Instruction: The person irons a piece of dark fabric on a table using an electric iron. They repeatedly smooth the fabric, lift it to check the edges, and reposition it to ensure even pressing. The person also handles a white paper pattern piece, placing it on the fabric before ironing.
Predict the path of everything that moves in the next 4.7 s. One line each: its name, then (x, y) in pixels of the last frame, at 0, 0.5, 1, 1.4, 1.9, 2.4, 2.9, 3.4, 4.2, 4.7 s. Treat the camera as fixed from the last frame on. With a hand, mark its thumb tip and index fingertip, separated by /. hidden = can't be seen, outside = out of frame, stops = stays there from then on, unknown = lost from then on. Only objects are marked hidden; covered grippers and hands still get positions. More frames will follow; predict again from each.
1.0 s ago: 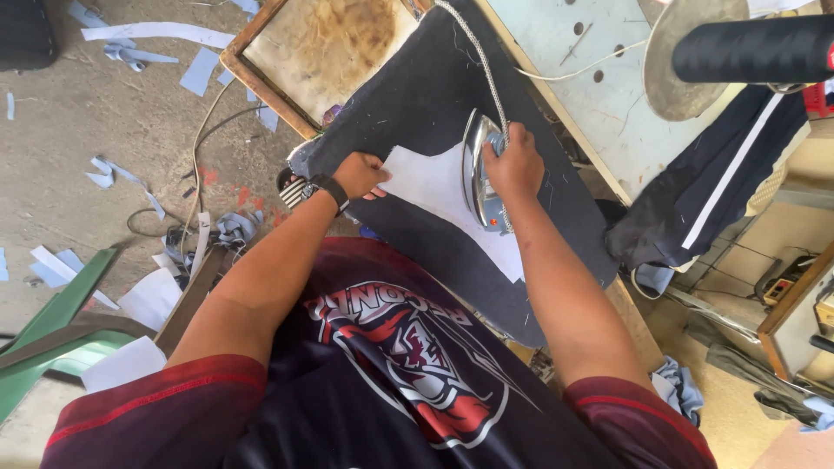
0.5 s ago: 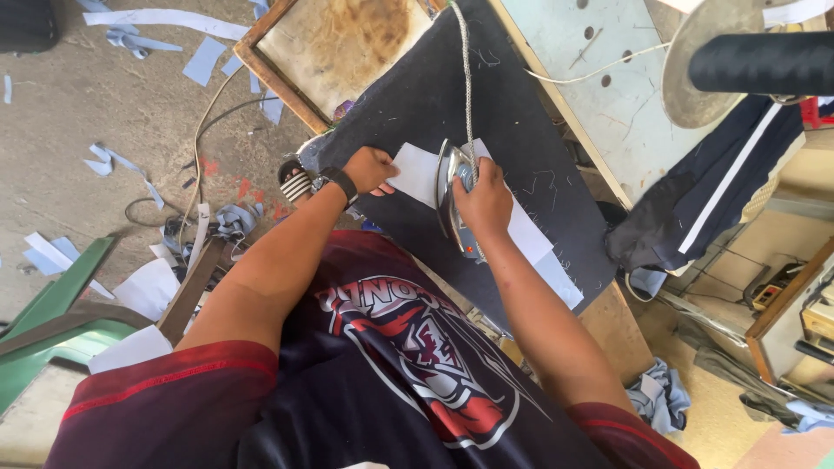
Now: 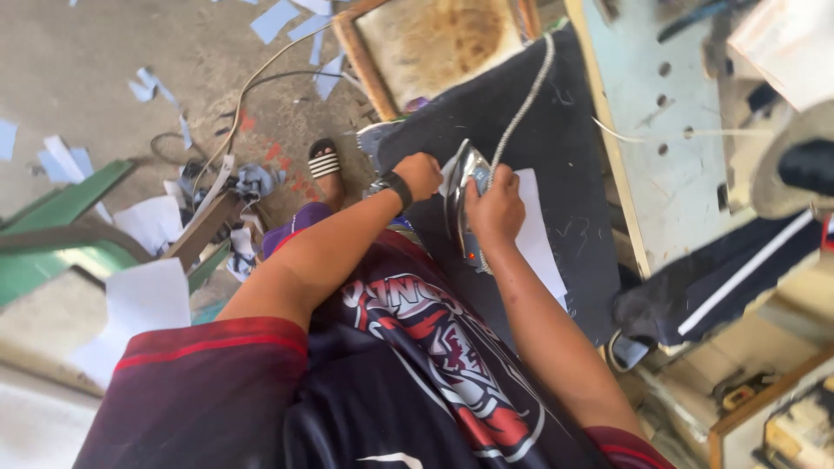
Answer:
blue and chrome electric iron: (469, 205) (461, 194) (468, 196) (486, 233) (479, 228) (466, 199) (461, 172) (461, 176) (475, 210) (476, 205)
left hand: (438, 178)/(439, 179) (409, 196)/(402, 197) (332, 292)/(332, 293) (308, 311)/(309, 308) (258, 319)/(258, 313) (206, 353)/(211, 362) (210, 341)/(212, 350) stops
right hand: (470, 184)/(496, 176) (456, 162)/(481, 145) (452, 159)/(481, 142) (468, 197)/(499, 180) (464, 201)/(495, 184) (450, 171)/(480, 153) (434, 134)/(468, 111) (433, 136)/(466, 113) (468, 194)/(496, 178) (465, 177)/(490, 164)

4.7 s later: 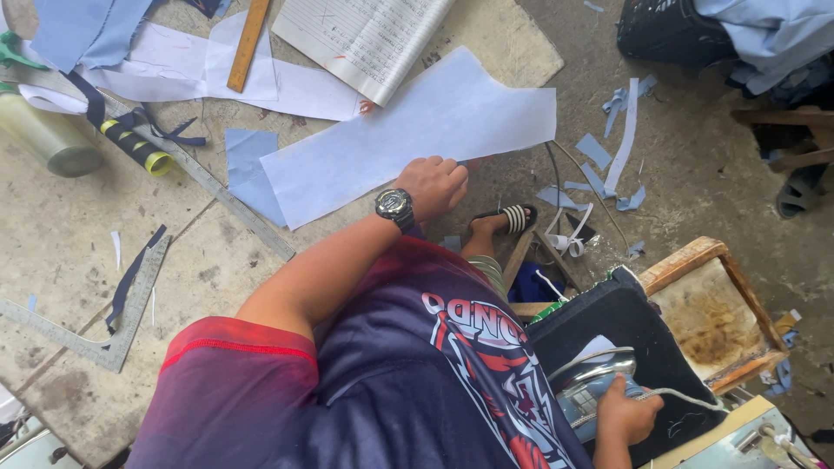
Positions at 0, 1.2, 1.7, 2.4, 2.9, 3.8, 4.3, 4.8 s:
blue and chrome electric iron: (593, 388) (602, 387) (551, 415) (589, 369) (601, 357) (526, 443) (484, 467) (489, 460)
left hand: (465, 180)/(454, 182) (464, 178)/(449, 183) (460, 182)/(443, 187) (453, 178)/(437, 182) (455, 183)/(445, 182) (365, 323)/(364, 303) (377, 331)/(377, 311) (403, 317)/(401, 297)
right hand: (623, 375)/(643, 395) (637, 366)/(661, 388) (581, 401)/(603, 415) (625, 351)/(650, 370) (645, 340)/(671, 362) (565, 428)/(584, 452) (518, 454)/outside (518, 451)/(536, 467)

